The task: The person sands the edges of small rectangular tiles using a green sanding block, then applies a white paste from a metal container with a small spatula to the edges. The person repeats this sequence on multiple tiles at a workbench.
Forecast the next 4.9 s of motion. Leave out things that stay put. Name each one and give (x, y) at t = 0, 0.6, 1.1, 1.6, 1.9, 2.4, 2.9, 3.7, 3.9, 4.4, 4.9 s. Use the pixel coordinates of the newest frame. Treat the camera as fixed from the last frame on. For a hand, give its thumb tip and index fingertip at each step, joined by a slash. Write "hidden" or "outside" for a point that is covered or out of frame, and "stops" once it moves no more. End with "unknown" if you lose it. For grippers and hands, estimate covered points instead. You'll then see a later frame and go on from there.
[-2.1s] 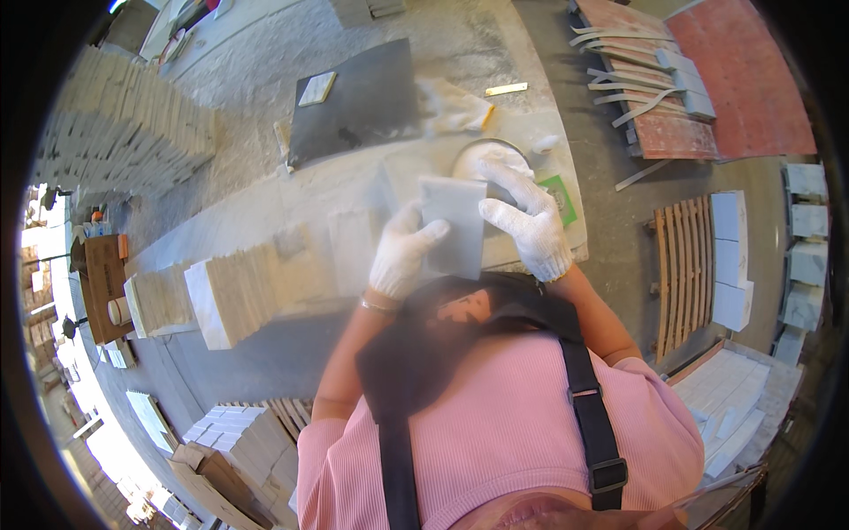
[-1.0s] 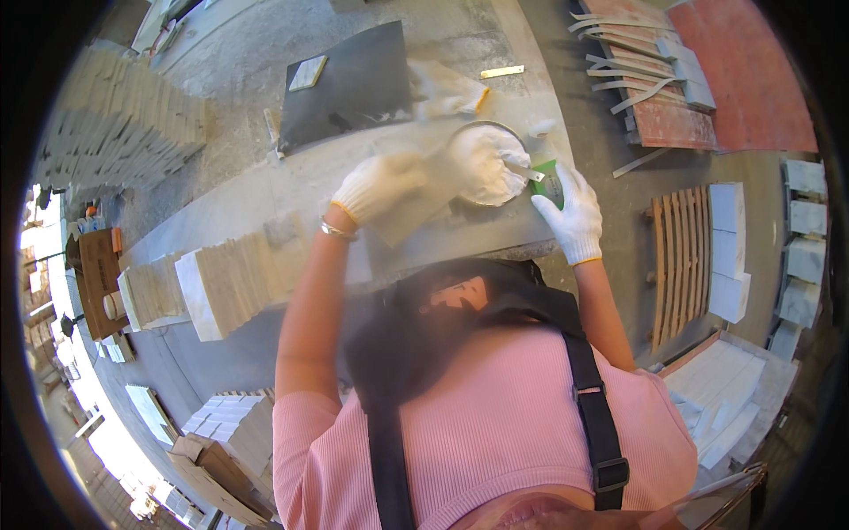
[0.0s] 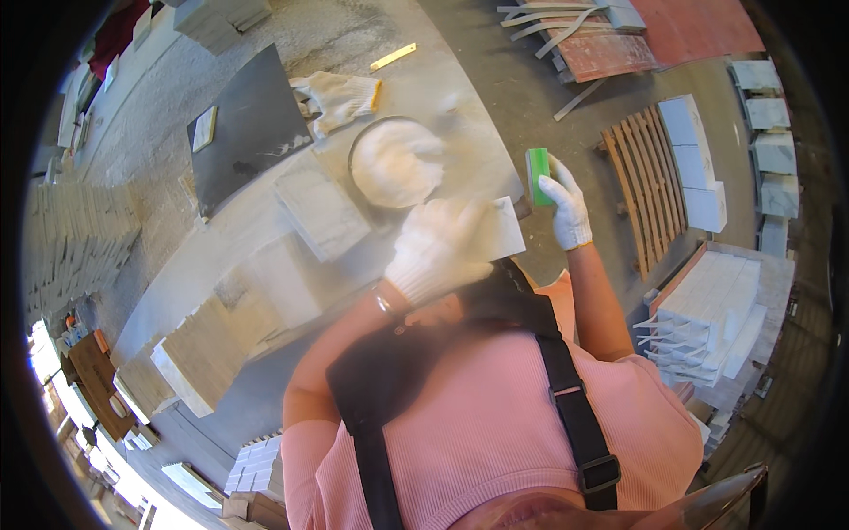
white marble tile: (480, 233) (501, 185) (496, 178) (498, 176) (499, 176) (500, 178) (494, 180) (499, 177) (499, 177) (490, 211) (485, 224)
green sanding block: (539, 176) (549, 169) (540, 179) (534, 164) (536, 168) (536, 167) (539, 188) (539, 176) (534, 174) (497, 146) (492, 160)
left hand: (475, 256)/(480, 207) (510, 213)/(499, 163) (495, 206)/(489, 167) (497, 201)/(487, 165) (499, 201)/(491, 164) (502, 201)/(493, 163) (501, 205)/(493, 167) (500, 203)/(492, 164) (500, 203)/(494, 164) (493, 237)/(473, 196) (488, 252)/(468, 210)
right hand: (543, 179)/(543, 157) (560, 171)/(541, 154) (543, 179)/(529, 154) (534, 170)/(529, 142) (536, 175)/(534, 145) (537, 174)/(533, 146) (538, 196)/(540, 163) (540, 179)/(531, 153) (538, 179)/(532, 152) (499, 153)/(502, 122) (514, 207)/(501, 193)

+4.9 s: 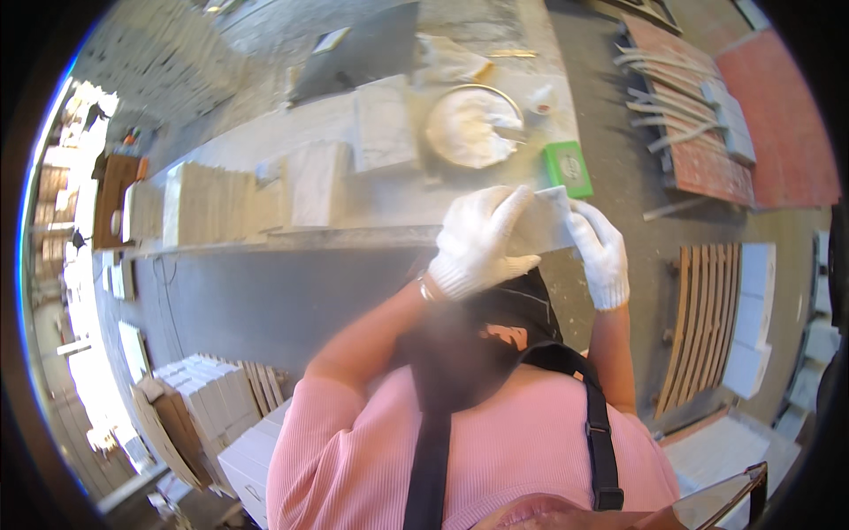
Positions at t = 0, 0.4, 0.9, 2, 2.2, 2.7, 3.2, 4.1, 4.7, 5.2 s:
white marble tile: (533, 223) (323, 174) (319, 180) (309, 188) (309, 188) (309, 188) (309, 188) (309, 188) hidden hidden
white marble tile: (382, 123) (382, 123) (382, 123) (406, 168) (403, 167) (418, 214) (456, 254) (420, 205) (332, 198) (307, 194)
left hand: (524, 257)/(522, 190) (363, 186)/(304, 158) (326, 163)/(291, 153) (381, 223)/(394, 205) (376, 215)/(398, 204) (385, 207)/(411, 194) (428, 242)/(451, 234) (389, 203)/(410, 190) (304, 189)/(322, 180) (286, 171)/(288, 166)
right hand: (570, 219)/(562, 205) (550, 251)/(547, 229) (537, 252)/(533, 231) (461, 191)/(449, 176) (446, 180)/(433, 174) (461, 240)/(453, 234) (499, 173)/(486, 175) (447, 274)/(459, 214) (482, 233)/(496, 191) (485, 241)/(494, 203)

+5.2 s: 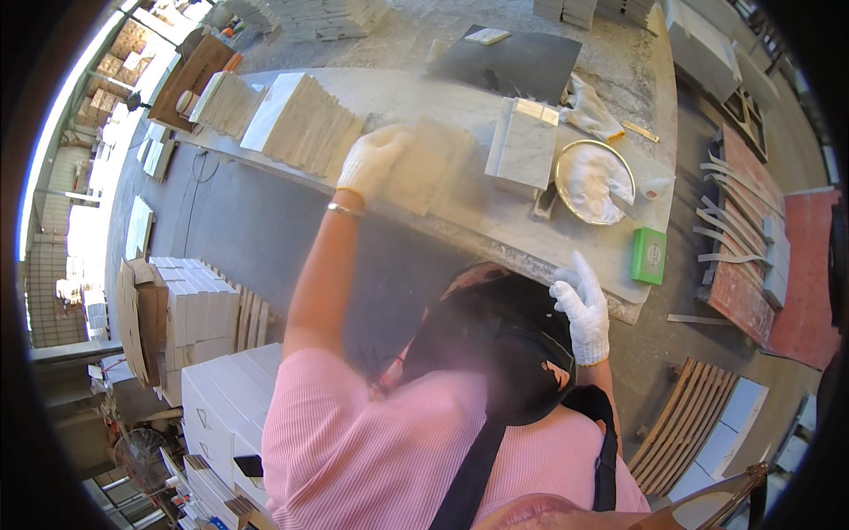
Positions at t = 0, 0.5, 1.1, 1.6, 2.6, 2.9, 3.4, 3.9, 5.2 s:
white marble tile: (525, 143) (525, 143) (525, 143) (515, 160) (522, 248) (526, 258) (534, 262) (530, 247) (549, 283)
left hand: (407, 135)/(404, 130) (446, 191)/(407, 138) (533, 185)/(506, 141) (525, 202)/(493, 141) (487, 238)/(501, 229) (494, 242)/(512, 238) (506, 253)/(517, 242) (497, 234)/(511, 222) (513, 253)/(519, 247)
right hand: (560, 286)/(576, 255) (554, 290)/(568, 258) (546, 277)/(562, 247) (542, 276)/(554, 249) (552, 251)/(529, 248) (552, 262)/(532, 252) (557, 276)/(539, 269) (550, 295)/(539, 273) (599, 282)/(590, 262)

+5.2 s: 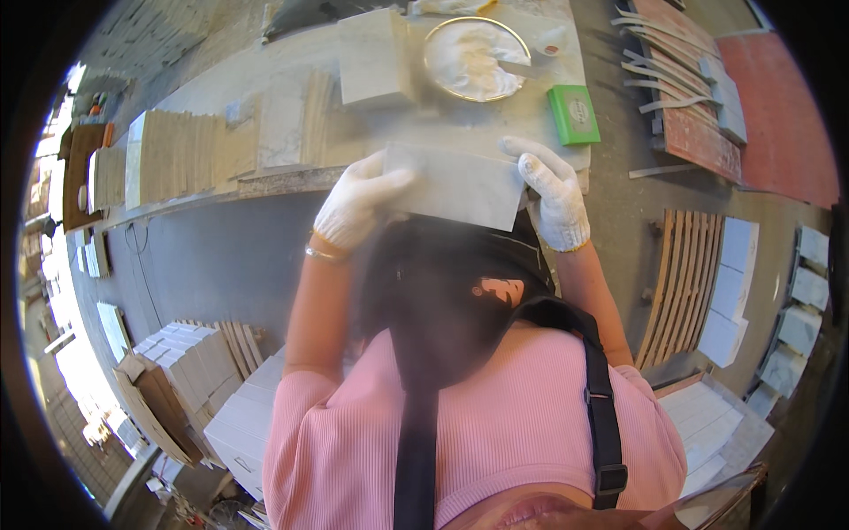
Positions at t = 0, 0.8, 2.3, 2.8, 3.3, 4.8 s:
white marble tile: (454, 185) (439, 168) (468, 196) (468, 207) (479, 217) (464, 163)
green sanding block: (574, 114) (574, 114) (569, 108) (537, 169) (558, 180) (548, 127)
left hand: (406, 170)/(417, 160) (387, 173)/(396, 159) (473, 182)/(477, 173) (476, 199)/(478, 177) (484, 222)/(488, 196) (469, 155)/(472, 143)
right hand: (522, 162)/(505, 144) (499, 212)/(504, 144) (560, 122)/(581, 90) (558, 192)/(540, 135) (574, 200)/(556, 150) (532, 90)/(543, 65)

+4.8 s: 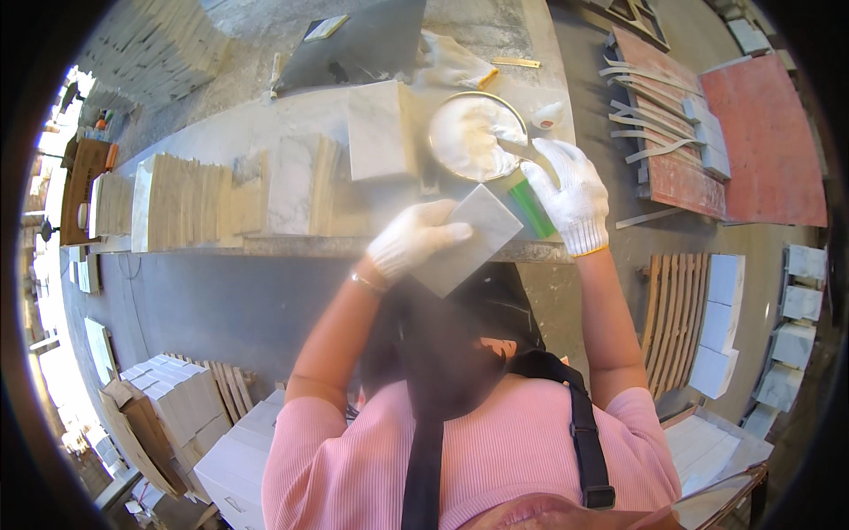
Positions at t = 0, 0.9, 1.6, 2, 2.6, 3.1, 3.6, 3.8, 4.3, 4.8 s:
white marble tile: (463, 240) (464, 211) stops
small metal spatula: (517, 148) (506, 141) (507, 151) (506, 150) (504, 145) (503, 148) (500, 145) (499, 150) (514, 146) (519, 146)
left hand: (468, 234)/(471, 218) (470, 202)/(472, 190) (469, 201)/(468, 185) (472, 201)/(469, 187) (472, 199)/(472, 198) (471, 199)/(472, 200) (471, 199)/(472, 199) (470, 200)/(472, 198) (469, 199)/(473, 197) (462, 204)/(466, 194)
right hand: (528, 168)/(539, 143) (526, 144)/(520, 135) (529, 157)/(520, 144) (529, 159)/(522, 144) (525, 153)/(517, 140) (524, 155)/(517, 142) (526, 155)/(521, 140) (525, 159)/(519, 144) (537, 153)/(531, 142) (561, 126)/(570, 123)

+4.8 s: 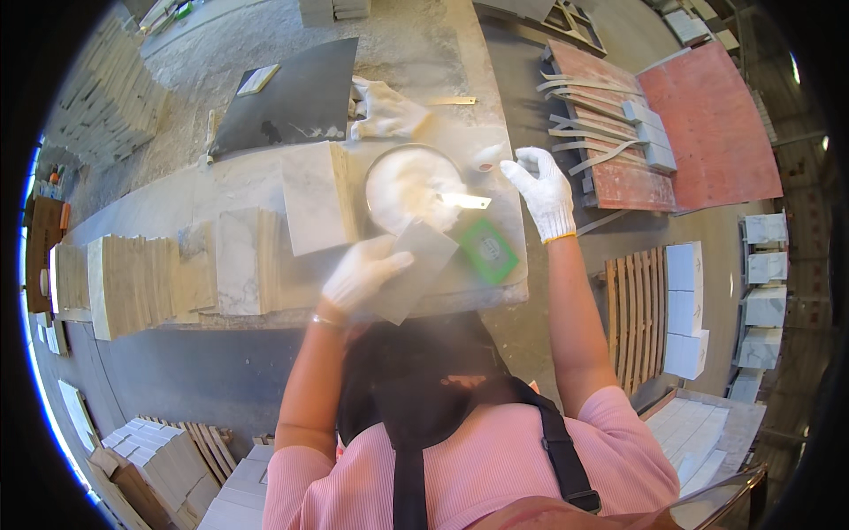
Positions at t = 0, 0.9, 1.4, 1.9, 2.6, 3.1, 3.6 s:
small white glue bottle: (488, 158) (470, 220) (468, 218) (468, 218) (469, 215) (509, 147) (487, 160)
left hand: (407, 262)/(410, 248) (415, 260)/(416, 252) (415, 260)/(414, 254) (416, 260)/(414, 254) (416, 261)/(415, 252) (413, 260)/(415, 253) (407, 234)/(427, 236)
right hand: (501, 166)/(510, 159) (464, 233)/(457, 210) (462, 236)/(457, 205) (461, 236)/(457, 205) (464, 232)/(460, 208) (503, 155)/(506, 141) (511, 167)/(512, 156)

